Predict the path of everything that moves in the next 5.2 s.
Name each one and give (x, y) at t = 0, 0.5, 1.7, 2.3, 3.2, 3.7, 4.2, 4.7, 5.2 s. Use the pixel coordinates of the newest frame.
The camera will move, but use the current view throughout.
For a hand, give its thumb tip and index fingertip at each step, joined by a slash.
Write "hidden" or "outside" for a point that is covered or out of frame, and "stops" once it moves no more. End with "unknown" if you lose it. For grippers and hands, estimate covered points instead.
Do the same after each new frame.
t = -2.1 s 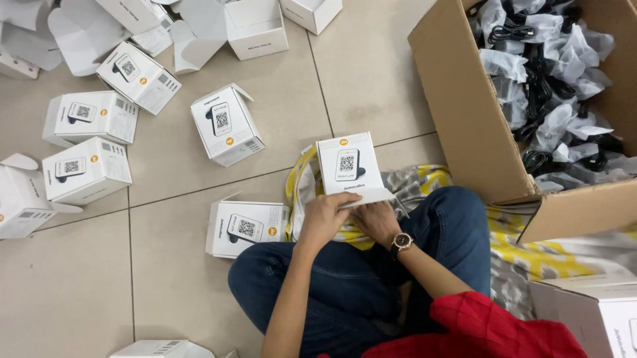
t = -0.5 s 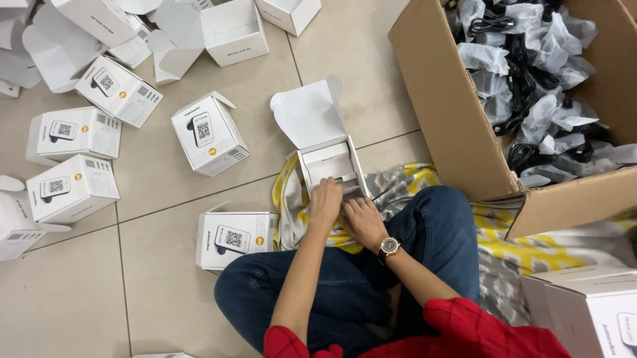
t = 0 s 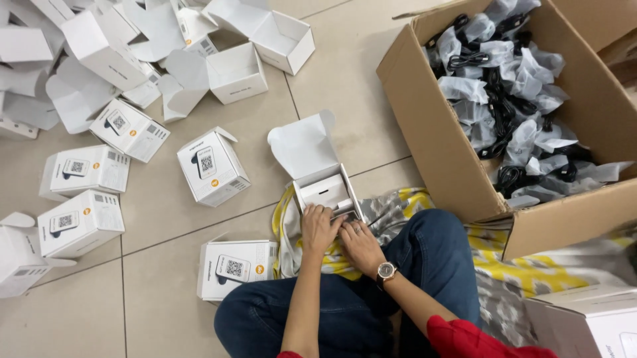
coiled black cable: hidden hidden hidden hidden (498, 142) (516, 127) (418, 198) (323, 193) (324, 200)
adapter in translucent wrap: hidden hidden hidden hidden hidden hidden (465, 138) (467, 143) (335, 205)
left hand: (343, 216)/(331, 217) (357, 197)/(348, 188) (488, 167)/(481, 171) (498, 168)/(493, 117) (498, 143)/(492, 133) (493, 140)/(493, 129) (411, 193)/(409, 183) (320, 204)/(313, 188) (333, 218)/(325, 203)
right hand: (344, 245)/(341, 227) (386, 193)/(386, 180) (475, 159)/(486, 151) (512, 125)/(512, 122) (454, 166)/(452, 159) (454, 168)/(449, 156) (467, 145)/(473, 138) (452, 151)/(474, 135) (332, 217)/(334, 196)

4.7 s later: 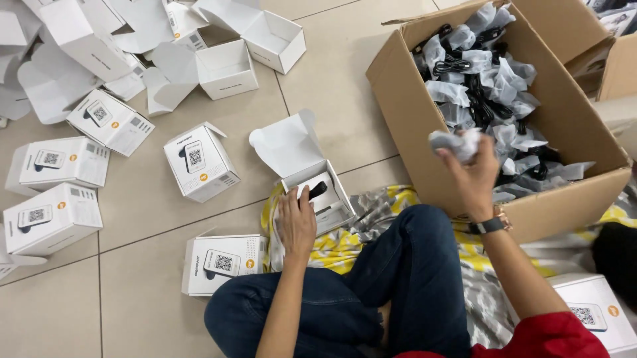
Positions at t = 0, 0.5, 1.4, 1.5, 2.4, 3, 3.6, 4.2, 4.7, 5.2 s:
adapter in translucent wrap: (456, 144) (325, 204) (321, 203) (319, 206) (318, 204) (317, 200) stops
left hand: (311, 203)/(304, 187) (324, 218)/(316, 202) (321, 224)/(304, 192) (318, 226)/(306, 191) (318, 215)/(309, 193) (317, 210)/(307, 190) (318, 210)/(305, 192) (322, 212)/(309, 191) (322, 210)/(307, 192) (313, 208)/(301, 190)
right hand: (442, 151)/(462, 137) (323, 216)/(325, 196) (322, 218)/(323, 212) (322, 225)/(323, 213) (335, 240)/(330, 206) stops

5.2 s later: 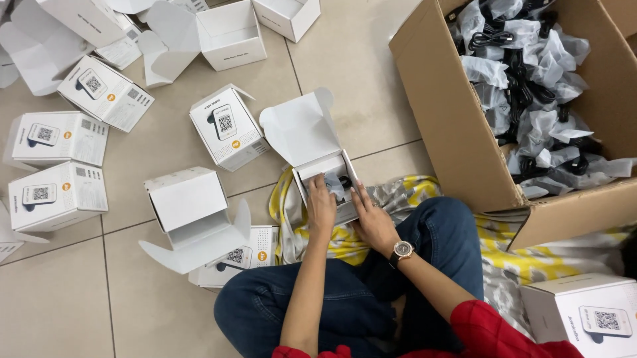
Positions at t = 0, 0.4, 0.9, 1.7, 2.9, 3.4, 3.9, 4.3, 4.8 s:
white product box with QR code picture: (326, 186) (328, 185) (326, 187) (330, 186) (333, 185) (327, 190) (336, 192) (337, 185) (340, 187)
left hand: (333, 192)/(320, 174) (332, 191)/(313, 169) (341, 209)/(339, 205) (333, 178)/(325, 177) (316, 155)/(299, 147) (312, 178)/(297, 164) (329, 199)/(314, 189) (335, 199)/(322, 194) (331, 200)/(321, 193)
right hand: (352, 224)/(353, 189) (354, 226)/(354, 189) (350, 224)/(355, 187) (350, 223)/(354, 193) (354, 225)/(353, 211) (354, 226)/(348, 207) (360, 195)/(376, 182) (364, 181)/(366, 186) (364, 185)/(367, 191)

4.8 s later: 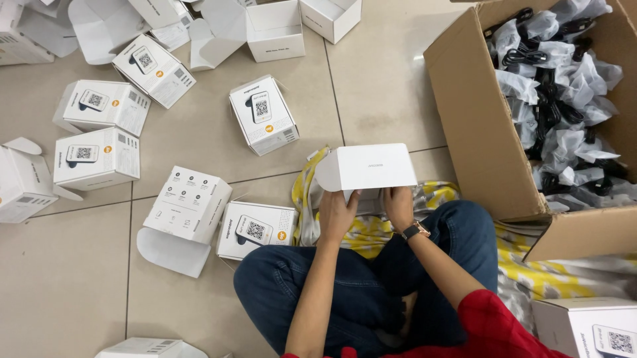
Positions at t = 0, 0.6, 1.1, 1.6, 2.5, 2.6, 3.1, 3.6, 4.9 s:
white product box with QR code picture: (366, 179) (360, 186) (362, 183) (355, 181) (356, 178) (358, 178) (358, 175) (364, 178) (560, 252)
left hand: (357, 190)/(348, 183) (357, 206)/(351, 194) (365, 183)/(357, 186) (357, 204)/(344, 213) (360, 218)/(339, 197) (360, 213)/(335, 196) (360, 215)/(336, 189) (354, 215)/(333, 200) (592, 278)/(562, 231)
right hand: (388, 182)/(389, 189) (376, 216)/(379, 212) (408, 155)/(408, 136) (382, 194)/(386, 203) (370, 207)/(381, 197) (370, 209)/(380, 197) (372, 212)/(385, 186) (373, 216)/(384, 210) (605, 324)/(586, 296)

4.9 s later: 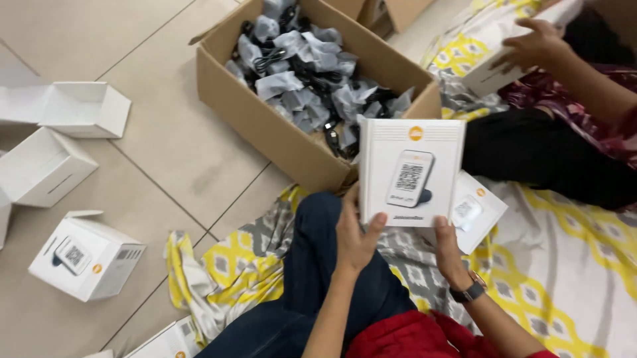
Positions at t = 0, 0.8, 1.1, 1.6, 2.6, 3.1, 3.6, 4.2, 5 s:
white product box with QR code picture: (411, 172) (474, 213) stops
white product box with QR code picture: (164, 344) (164, 344) (164, 344) (168, 357) (149, 297) (211, 246) (217, 249) (221, 240) (217, 241)
left hand: (386, 212)/(362, 183) (382, 228)/(377, 213) (249, 250)/(235, 241) (128, 344)/outside (131, 309)/(74, 340) (240, 281)/(228, 295) (227, 292)/(238, 283) (236, 281)/(245, 267) (232, 248)/(199, 232)
right hand: (436, 221)/(423, 205) (474, 209)/(517, 191) (264, 257)/(263, 222) (233, 314)/(221, 287) (175, 273)/(177, 255) (218, 262)/(204, 230) (247, 250)/(243, 237) (270, 273)/(263, 264) (247, 270)/(244, 261)

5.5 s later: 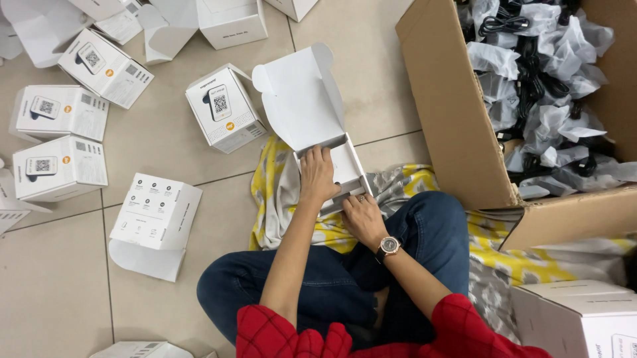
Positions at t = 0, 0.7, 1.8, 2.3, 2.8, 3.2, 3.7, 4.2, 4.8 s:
white cardboard insert: (336, 166) (282, 197) (303, 200) stops
coiled black cable: hidden hidden (522, 142) (502, 133) (522, 123) (540, 126) (538, 125) (535, 126) (496, 159)
left hand: (334, 185)/(325, 149) (283, 197)/(265, 190) (502, 172)/(498, 153) (532, 157)/(522, 162) (543, 161)/(536, 152) (538, 163)/(533, 148) (528, 162)/(532, 137) (526, 159)/(531, 139) (511, 183)/(532, 160)
right hand: (343, 213)/(347, 209) (343, 213)/(344, 199) (534, 114)/(532, 108) (492, 145)/(495, 135) (508, 126)/(519, 124) (600, 87)/(555, 101) (498, 147)/(505, 136) (495, 140)/(496, 133) (505, 134)/(523, 124)

